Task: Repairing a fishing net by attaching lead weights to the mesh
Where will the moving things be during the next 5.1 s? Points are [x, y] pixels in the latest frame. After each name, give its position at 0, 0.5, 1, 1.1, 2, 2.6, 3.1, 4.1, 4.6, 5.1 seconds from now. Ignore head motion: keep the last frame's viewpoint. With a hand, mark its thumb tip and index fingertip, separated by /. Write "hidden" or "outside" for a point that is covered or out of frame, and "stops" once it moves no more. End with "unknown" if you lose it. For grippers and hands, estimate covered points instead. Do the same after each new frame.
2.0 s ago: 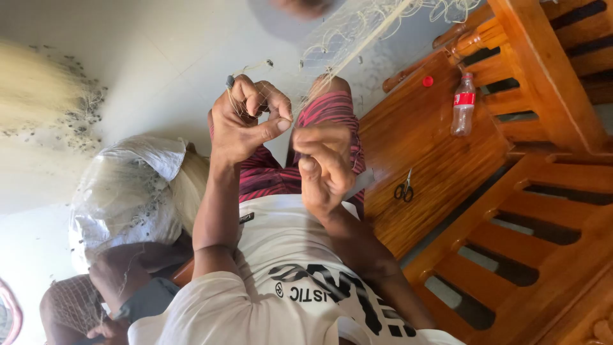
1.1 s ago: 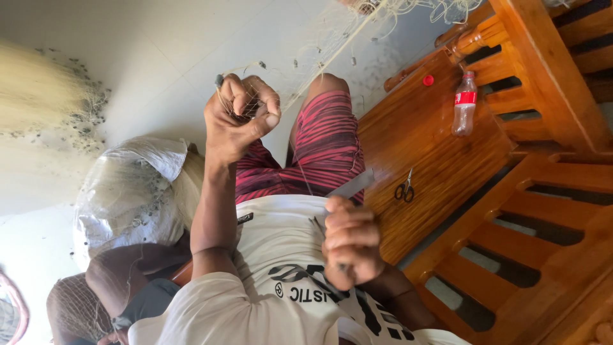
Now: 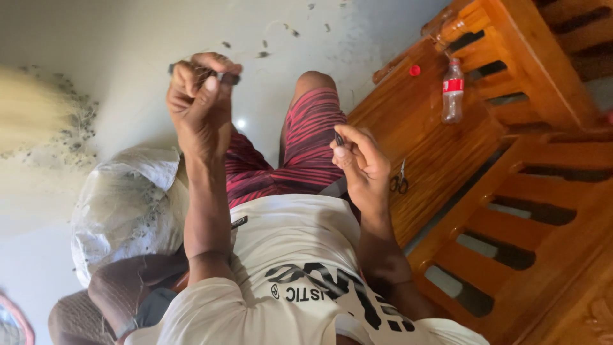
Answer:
dark netting needle: [339, 140] [348, 138] [403, 130] [395, 130] [383, 138] [377, 142] [376, 135] [384, 132] [371, 154] [381, 127]
pale fishing net with lead weights: [263, 48] [286, 32] [317, 28] [310, 32] [321, 19] [287, 24] [300, 28] [275, 36] [260, 23] [323, 25]
left hand: [215, 83]/[195, 97] [218, 61]/[194, 85] [262, 68]/[233, 81] [261, 68]/[231, 81] [261, 77]/[231, 90] [243, 71]/[217, 87] [239, 66]/[213, 85] [219, 80]/[193, 90] [213, 66]/[203, 58] [274, 60]/[284, 49]
right hand: [336, 151]/[337, 130] [340, 143]/[341, 124] [398, 128]/[395, 124] [390, 129]/[388, 127] [371, 139]/[378, 145] [357, 147]/[360, 134] [369, 139]/[364, 120] [391, 137]/[391, 123] [376, 161]/[374, 148] [379, 124]/[377, 114]

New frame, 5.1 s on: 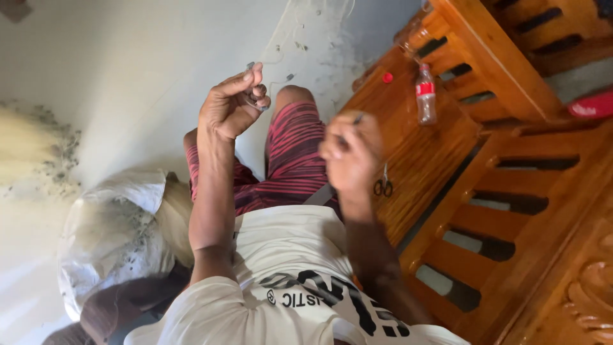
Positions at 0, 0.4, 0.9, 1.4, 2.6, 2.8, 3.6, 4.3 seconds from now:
dark netting needle: [351, 132] [313, 111] [328, 126] hidden [294, 99] [323, 94] [306, 95] [295, 97]
pale fishing net with lead weights: [292, 43] [304, 59] [300, 73] [272, 61] [275, 62] [260, 62] [287, 60] [245, 70]
left hand: [248, 76]/[257, 66] [254, 78]/[267, 82] [261, 95]/[234, 95] [244, 107]/[217, 105] [222, 121]/[197, 136] [215, 115]/[188, 125] [205, 99]/[223, 123] [180, 99]/[181, 118]
right hand: [348, 130]/[346, 120] [311, 98]/[306, 98] [326, 119]/[321, 117] [309, 128]/[306, 107] [269, 112]/[269, 67] [314, 102]/[295, 71] [23, 229]/outside [295, 107]/[281, 93]

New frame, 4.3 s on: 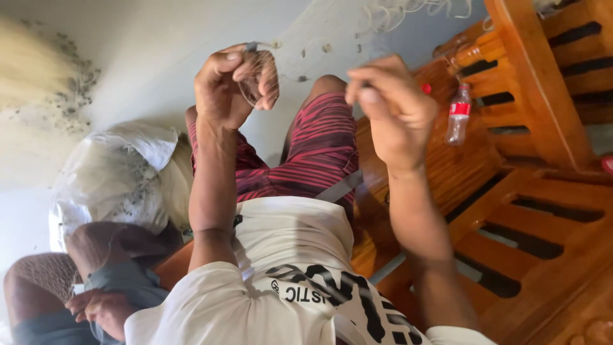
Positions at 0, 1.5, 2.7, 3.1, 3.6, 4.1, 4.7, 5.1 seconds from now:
dark netting needle: [365, 85] [355, 146] [286, 104] [311, 125] [306, 106] [295, 110] stops
pale fishing net with lead weights: [311, 43] [326, 39] [316, 58] [321, 57] [324, 54] [316, 55] [318, 59] [326, 61]
left hand: [237, 57]/[231, 78] [265, 64]/[245, 66] [274, 96]/[249, 87] [284, 91]/[259, 87] [274, 90]/[249, 88] [269, 89]/[245, 87] [273, 94]/[249, 88] [280, 97]/[258, 91]
right hand: [360, 96]/[354, 78] [343, 162]/[349, 174] [291, 109]/[296, 97] [311, 140]/[318, 136] [304, 113]/[301, 102] [297, 119]/[297, 103] [299, 117]/[298, 104] [297, 120]/[313, 101]

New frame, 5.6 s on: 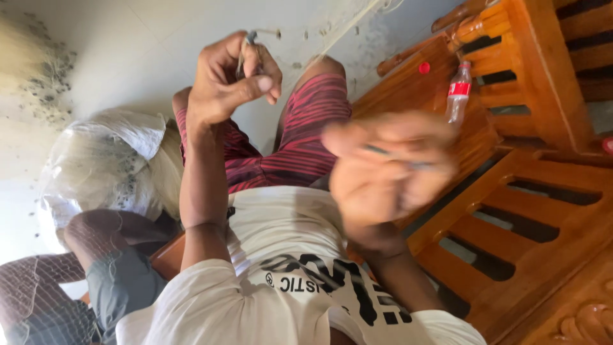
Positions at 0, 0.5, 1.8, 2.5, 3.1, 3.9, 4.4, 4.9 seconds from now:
dark netting needle: [393, 156] [344, 129] hidden [344, 159] [288, 115] [279, 111] hidden hidden
pale fishing net with lead weights: [316, 43] [311, 42] [331, 60] [281, 35] [300, 54] [311, 64] [306, 58] [298, 58]
left hand: [272, 85]/[248, 77] [255, 82]/[240, 74] [251, 110]/[240, 102] [234, 87]/[209, 82] [262, 108]/[230, 100] [272, 113]/[244, 107] [267, 106]/[236, 101] [259, 111]/[221, 96]
right hand: [389, 164]/[409, 147] [324, 135]/[320, 126] [281, 166]/[272, 167] [341, 166]/[330, 155] [292, 125]/[294, 113] [278, 121]/[285, 101] [341, 104]/[359, 81] [286, 107]/[287, 116]

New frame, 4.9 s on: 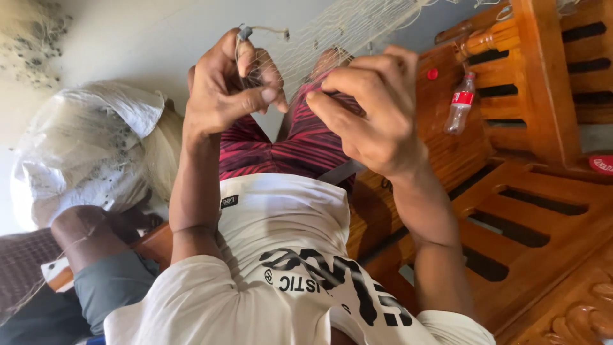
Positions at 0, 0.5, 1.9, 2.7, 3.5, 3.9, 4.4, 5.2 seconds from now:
dark netting needle: hidden hidden [303, 98] hidden hidden hidden [294, 90] [283, 85]
pale fishing net with lead weights: [321, 43] [319, 50] [323, 49] [317, 51] [304, 48] [350, 33] [302, 36] [298, 32]
left hand: [274, 94]/[238, 74] [275, 95]/[244, 76] [278, 98]/[246, 81] [272, 96]/[240, 79] [266, 92]/[230, 70] [266, 73]/[245, 47] [242, 51]/[224, 62] [229, 57]/[222, 72]
right hand: [308, 92]/[308, 101] [310, 87]/[308, 88] [309, 98]/[314, 96] [346, 130]/[358, 113] [548, 110]/[566, 96] [418, 73]/[420, 74] [307, 78]/[303, 91] [287, 78]/[283, 92]

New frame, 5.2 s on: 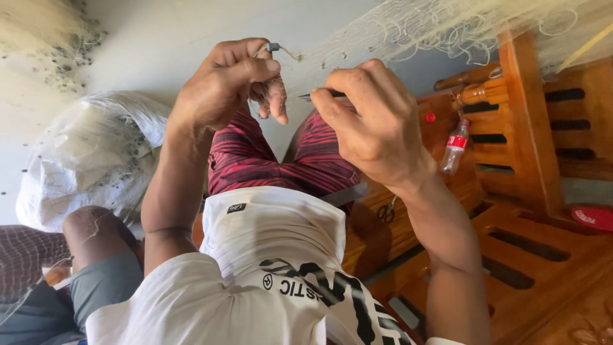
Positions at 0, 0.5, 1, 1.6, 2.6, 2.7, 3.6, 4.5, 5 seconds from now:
dark netting needle: [318, 95] [293, 117] [452, 159] [393, 156] hidden hidden [335, 108] [327, 116] [312, 133]
pale fishing net with lead weights: [335, 53] [351, 54] [358, 50] [355, 66] [358, 72] [364, 71] [348, 71] [351, 76] [352, 78]
left hand: [272, 66]/[263, 78] [292, 74]/[279, 81] [302, 93]/[277, 65] [296, 110]/[277, 79] [291, 115]/[283, 88] [285, 131]/[286, 91] [303, 105]/[279, 84] [308, 113]/[286, 93] [307, 115]/[282, 98]
right hand: [322, 89]/[317, 101] [304, 112]/[296, 108] [442, 163]/[438, 151] [379, 166]/[370, 156] [273, 175]/[269, 152] [262, 160]/[260, 138] [338, 124]/[343, 105] [334, 124]/[334, 113] [305, 150]/[304, 147]

